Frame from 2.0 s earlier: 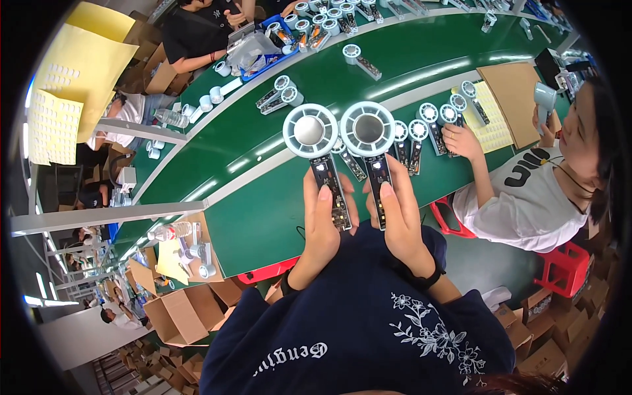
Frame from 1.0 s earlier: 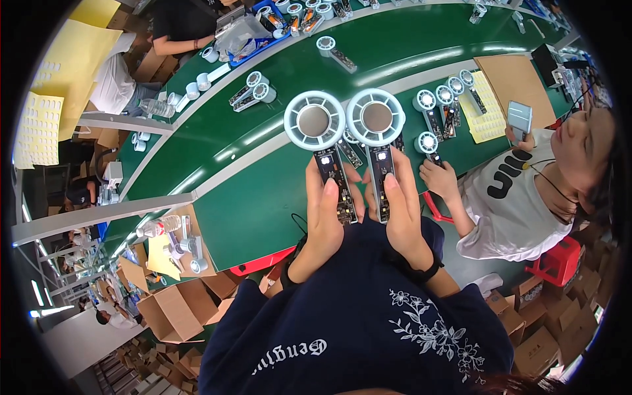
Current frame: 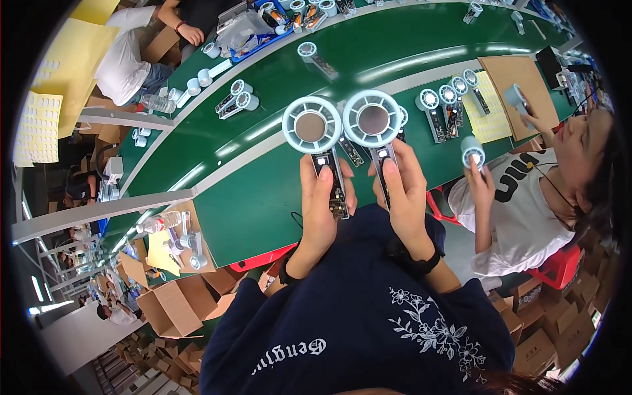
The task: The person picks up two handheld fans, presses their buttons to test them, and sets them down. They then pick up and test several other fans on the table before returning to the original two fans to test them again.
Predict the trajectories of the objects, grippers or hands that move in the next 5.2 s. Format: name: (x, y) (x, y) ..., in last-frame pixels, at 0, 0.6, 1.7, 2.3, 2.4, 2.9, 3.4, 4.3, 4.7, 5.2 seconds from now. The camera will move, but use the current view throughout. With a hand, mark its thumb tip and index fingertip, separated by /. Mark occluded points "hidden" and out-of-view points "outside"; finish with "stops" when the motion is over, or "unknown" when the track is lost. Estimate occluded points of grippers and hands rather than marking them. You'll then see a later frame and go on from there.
light blue handheld fan: (321, 151) (318, 147) (329, 140) (414, 143) (412, 138) (403, 133) stops
light blue handheld fan: (379, 147) (389, 144) (417, 127) (439, 145) (436, 142) (433, 138) stops
light blue handheld fan: (314, 57) (314, 57) (314, 57) (314, 57) (314, 57) (261, 79) (255, 87) (244, 107) (197, 167) (155, 165)
light blue handheld fan: (473, 12) (473, 12) (473, 12) (473, 12) (473, 12) (473, 12) (473, 12) outside (219, 126) (356, 134)
left hand: (324, 167)/(332, 157) (326, 162)/(326, 145) (349, 149)/(347, 135) (422, 146)/(422, 152) (420, 148)/(421, 152) (270, 101)/(260, 104) (269, 109)/(252, 114) (282, 136)/(283, 140) (267, 172)/(274, 165) (274, 169)/(286, 153)
right hand: (386, 163)/(383, 141) (397, 157)/(393, 134) (417, 144)/(414, 123) (432, 164)/(432, 163) (428, 158)/(432, 156) (435, 151)/(436, 153) outside/(459, 0) (420, 31)/(413, 33) (384, 114)/(364, 123) (369, 164)/(348, 158)

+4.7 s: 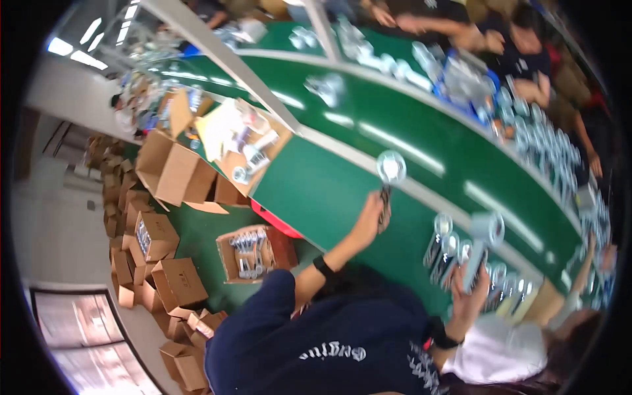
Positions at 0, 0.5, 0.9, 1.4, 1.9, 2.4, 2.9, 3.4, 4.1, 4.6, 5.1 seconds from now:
light blue handheld fan: (389, 182) (437, 222) (477, 262) (474, 280) (482, 296) (482, 301) (476, 295) (469, 306) (456, 290) (459, 283) (458, 275)
light blue handheld fan: (482, 243) (467, 271) (472, 280) (470, 281) (476, 290) (477, 294) (476, 294) (474, 302) (466, 304) (472, 302) (476, 297)
left hand: (379, 202)/(385, 201) (407, 229)/(420, 225) (437, 260)/(446, 253) (436, 277)/(451, 259) (445, 287)/(454, 277) (448, 298)/(459, 275) (444, 296)/(459, 267) (444, 308)/(462, 278) (438, 292)/(452, 270) (442, 288)/(456, 270) (444, 282)/(458, 265)
right hand: (482, 267)/(467, 256) (456, 296)/(448, 276) (457, 300)/(456, 284) (455, 306)/(457, 287) (459, 314)/(462, 293) (460, 317)/(465, 296) (459, 317)/(465, 296) (461, 324)/(465, 301) (453, 317)/(464, 302) (459, 314)/(470, 299) (462, 309)/(471, 293)

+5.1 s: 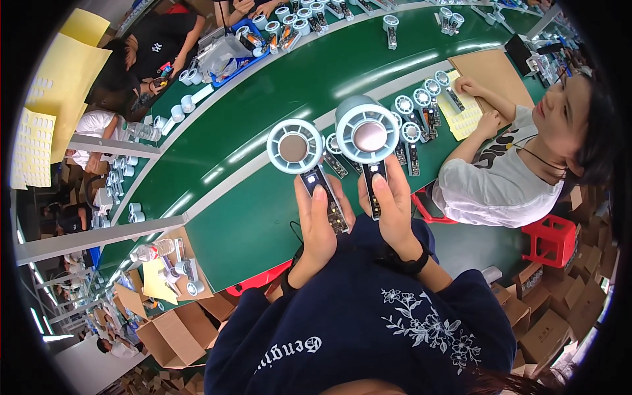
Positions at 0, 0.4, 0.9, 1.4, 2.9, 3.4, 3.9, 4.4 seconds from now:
light blue handheld fan: (306, 170) (306, 162) (340, 110) (395, 84) (399, 90) stops
light blue handheld fan: (371, 152) (369, 149) (398, 118) (446, 120) (446, 114) stops
light blue handheld fan: (391, 29) (391, 29) (391, 29) (391, 29) (390, 50) (205, 147) (165, 223) (144, 220)
light blue handheld fan: (194, 283) (194, 283) (194, 283) (194, 283) (194, 283) (194, 283) (200, 284) (221, 248)
left hand: (315, 186)/(319, 158) (317, 178)/(320, 151) (359, 132)/(356, 117) (392, 95)/(384, 90) (391, 146)/(384, 121) (226, 274)/(217, 280) (197, 280)/(203, 291) (230, 240)/(217, 236)
right hand: (373, 177)/(365, 155) (378, 171)/(364, 158) (396, 142)/(391, 143) (436, 136)/(443, 135) (383, 133)/(380, 124) (328, 180)/(325, 170) (281, 202)/(281, 191) (281, 204)/(279, 193)

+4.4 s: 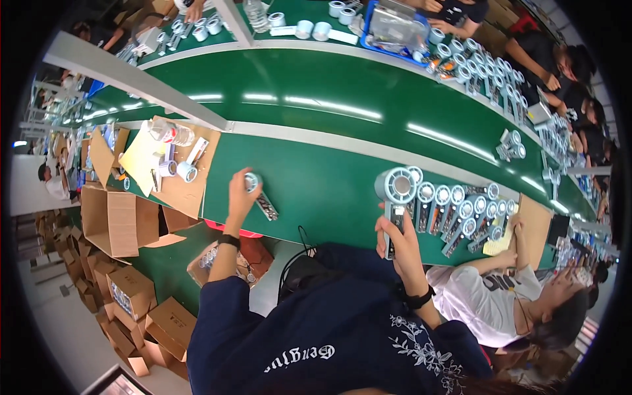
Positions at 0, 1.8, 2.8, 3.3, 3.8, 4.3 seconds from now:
light blue handheld fan: (397, 202) (419, 196) (434, 207) (436, 210) (434, 211) (432, 213)
light blue handheld fan: (258, 192) (400, 194) (476, 240) (479, 246) (478, 248) (472, 246)
left hand: (259, 183)/(249, 169) (365, 201)/(376, 187) (407, 227)/(408, 205) (410, 232)/(411, 208) (411, 235)/(411, 205) (406, 233)/(405, 207)
right hand: (385, 220)/(382, 205) (422, 225)/(411, 196) (439, 242)/(431, 208) (441, 248)/(434, 211) unknown

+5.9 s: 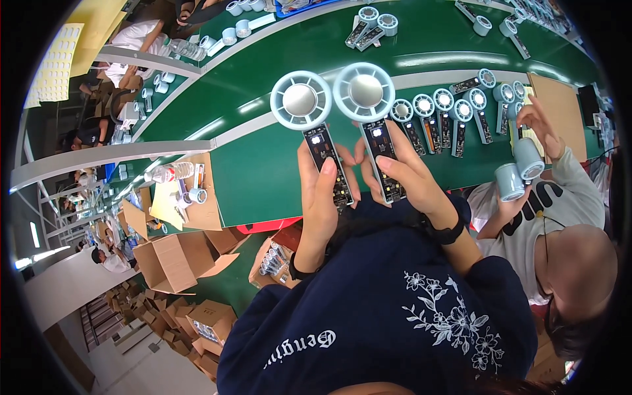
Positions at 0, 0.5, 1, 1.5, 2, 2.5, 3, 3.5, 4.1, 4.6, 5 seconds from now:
light blue handheld fan: (371, 121) (373, 122) (377, 135) (388, 130) (392, 128) (414, 132) (482, 148) (479, 142) (475, 137) stops
light blue handheld fan: (312, 128) (315, 129) (307, 139) (292, 145) (291, 152) (333, 144) (345, 128) (371, 129) (372, 141) stops
light blue handheld fan: (477, 22) (477, 22) (477, 22) (477, 22) (477, 22) (477, 22) (477, 22) (477, 22) (477, 22) (389, 26) (335, 106)
left hand: (326, 158)/(328, 128) (324, 157)/(328, 128) (322, 159)/(327, 135) (316, 163)/(316, 139) (312, 166)/(315, 143) (333, 159)/(342, 132) (350, 135)/(348, 140) (369, 145)/(363, 144) (305, 140)/(304, 139) (303, 146)/(301, 144) (314, 85)/(307, 76)
right hand: (380, 159)/(359, 123) (382, 155)/(361, 123) (380, 160)/(368, 131) (386, 162)/(374, 124) (393, 154)/(383, 116) (415, 159)/(407, 116) (470, 161)/(471, 154) (470, 155)/(479, 148) unknown

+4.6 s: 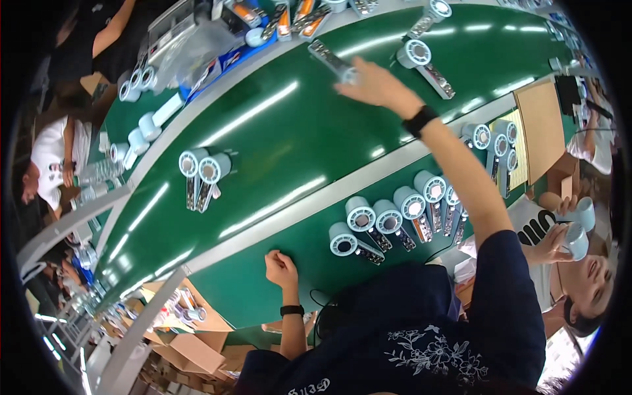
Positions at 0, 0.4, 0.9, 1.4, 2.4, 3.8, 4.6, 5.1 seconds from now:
light blue handheld fan: (341, 68) (297, 193) (277, 208) (282, 238) (345, 289) (356, 299) (346, 296) (346, 296)
light blue handheld fan: (423, 64) (423, 64) (411, 76) (385, 81) (444, 360) (432, 372) (428, 373) (427, 372)
left hand: (279, 252)/(276, 250) (274, 217)/(261, 210) (313, 240)/(305, 223) (318, 297)/(321, 266) (394, 387)/(387, 349) (400, 387)/(391, 352) (395, 381)/(385, 352) (396, 384)/(386, 348)
right hand: (342, 90)/(352, 67) (333, 189)/(310, 182) (381, 92)/(398, 62) (371, 111)/(373, 102) (443, 353)/(432, 337) (433, 367)/(427, 342) (427, 365)/(421, 341) (426, 364)/(417, 341)

